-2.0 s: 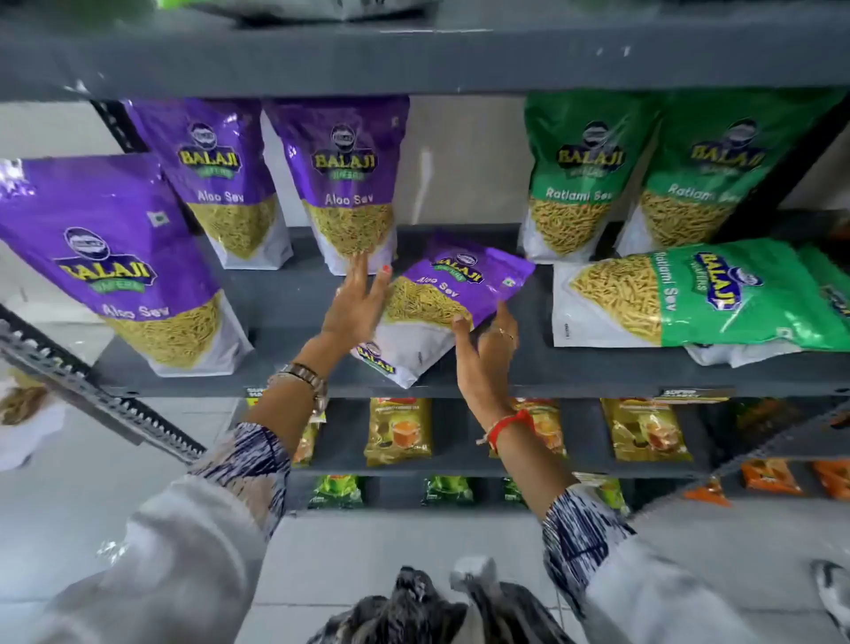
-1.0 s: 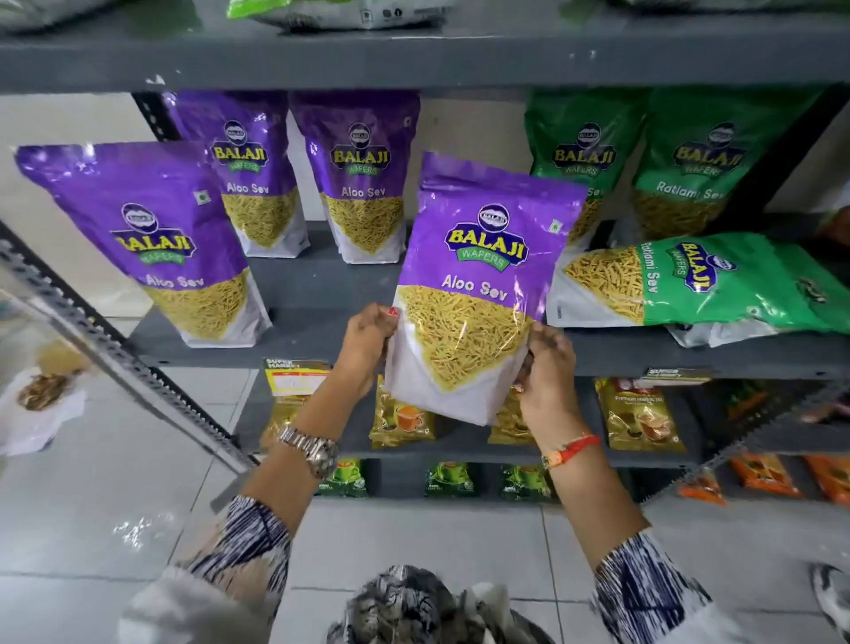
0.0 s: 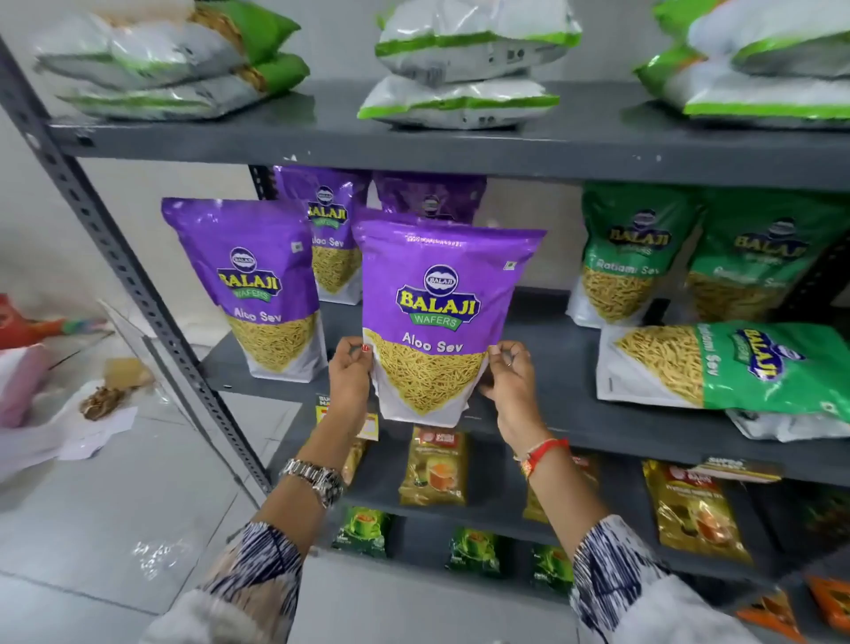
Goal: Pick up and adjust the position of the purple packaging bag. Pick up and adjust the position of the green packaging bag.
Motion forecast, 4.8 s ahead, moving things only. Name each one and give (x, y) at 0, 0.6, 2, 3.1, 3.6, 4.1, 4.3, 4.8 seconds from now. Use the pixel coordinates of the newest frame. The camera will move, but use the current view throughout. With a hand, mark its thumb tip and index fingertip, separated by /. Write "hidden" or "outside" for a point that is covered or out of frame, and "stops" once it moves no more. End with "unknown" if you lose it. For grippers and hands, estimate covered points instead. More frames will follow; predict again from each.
purple Balaji Aloo Sev bag: (434, 323) (384, 304) (476, 337) stops
green Balaji Ratlami Sev bag: (730, 368) (730, 368) (714, 365) (760, 386) (690, 327) (640, 317) (658, 314) (652, 311)
green Balaji Ratlami Sev bag: (790, 425) (790, 425) (790, 425) (790, 425) (790, 425) (790, 425) (790, 425) outside
left hand: (366, 351)/(371, 352) (332, 336)/(335, 331) (693, 320)/(679, 333) (634, 382)/(667, 398) (606, 325)/(610, 328) (581, 323)/(587, 323) (584, 319)/(564, 308) (795, 343)/(781, 343)
right hand: (491, 344)/(489, 351) (439, 322)/(435, 326) (722, 406)/(720, 412) outside (777, 340)/(778, 343) (718, 323)/(710, 323) (741, 329)/(739, 321) outside/(844, 425)

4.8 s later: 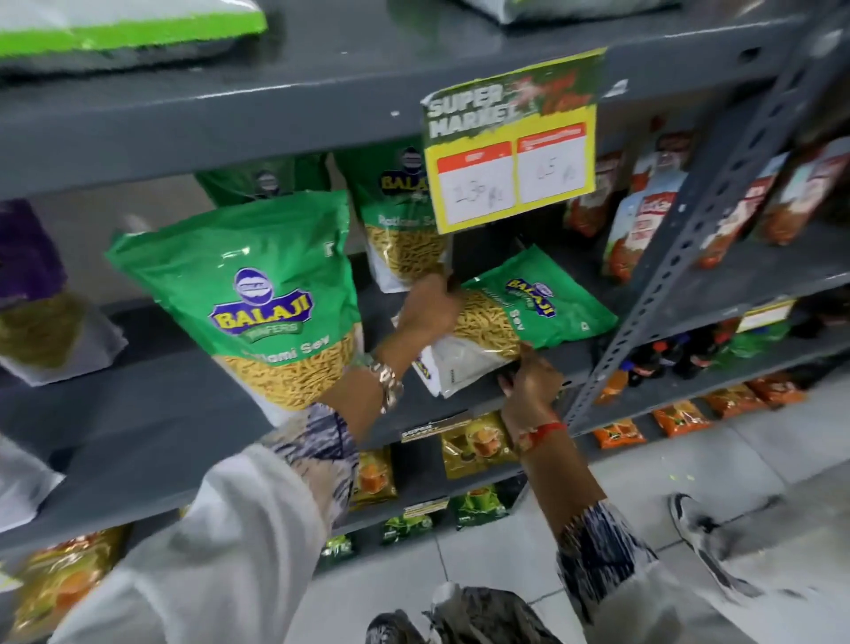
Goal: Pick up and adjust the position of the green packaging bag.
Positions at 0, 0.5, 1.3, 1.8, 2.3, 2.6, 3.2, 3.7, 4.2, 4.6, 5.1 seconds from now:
green Balaji Ratlami Sev bag: (266, 319) (266, 319) (266, 319) (266, 319) (266, 319) (266, 319) (266, 319) (266, 319) (280, 316) (287, 327) (291, 322)
green Balaji Ratlami Sev bag: (511, 319) (506, 322) (465, 416) (446, 455) (491, 315) (478, 290) (474, 289) (481, 284) stops
left hand: (456, 286)/(454, 285) (470, 290)/(451, 278) (367, 431)/(390, 439) (327, 467)/(354, 487) (403, 327)/(419, 343) (401, 306)/(417, 319) (434, 343)/(416, 316) (348, 405)/(356, 395) (213, 360)/(242, 345) (256, 366)/(258, 349) (263, 369)/(260, 352)
right hand: (519, 346)/(510, 354) (538, 345)/(531, 342) (553, 416)/(541, 413) (544, 436)/(534, 434) (559, 304)/(558, 307) (540, 277)/(536, 276) (526, 300)/(502, 291) (484, 378)/(495, 373) (345, 343)/(368, 326) (347, 348)/(359, 338) (354, 347)/(365, 342)

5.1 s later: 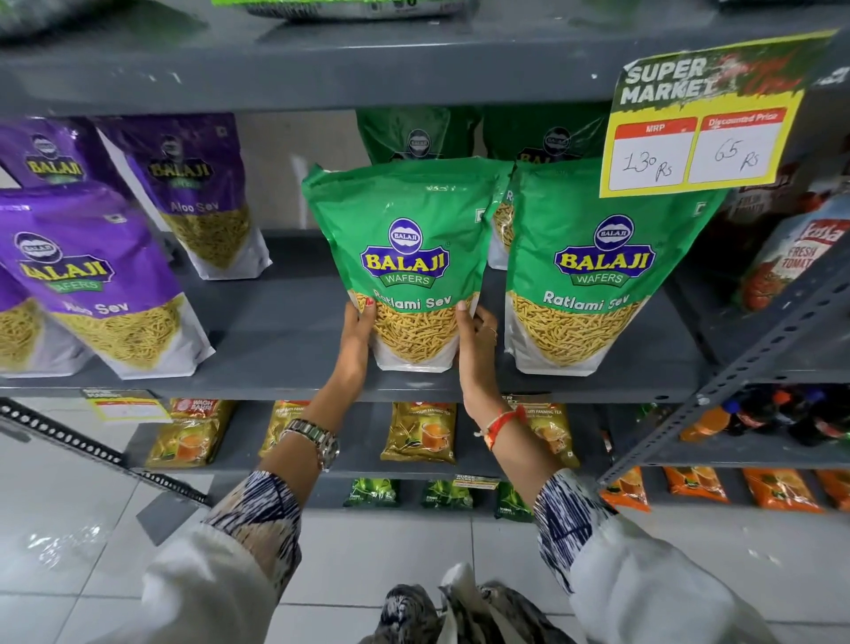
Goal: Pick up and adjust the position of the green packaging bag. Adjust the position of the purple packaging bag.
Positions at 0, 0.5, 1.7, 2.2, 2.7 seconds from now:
purple Balaji Aloo Sev bag: (100, 285) (100, 285) (79, 282) (94, 282) (114, 277)
left hand: (374, 306)/(374, 292) (243, 359)/(256, 352) (93, 313)/(105, 305) (78, 327)/(87, 316) outside
right hand: (457, 304)/(465, 304) (347, 380)/(351, 375) (151, 297)/(171, 292) (162, 304)/(201, 297) outside/(32, 322)

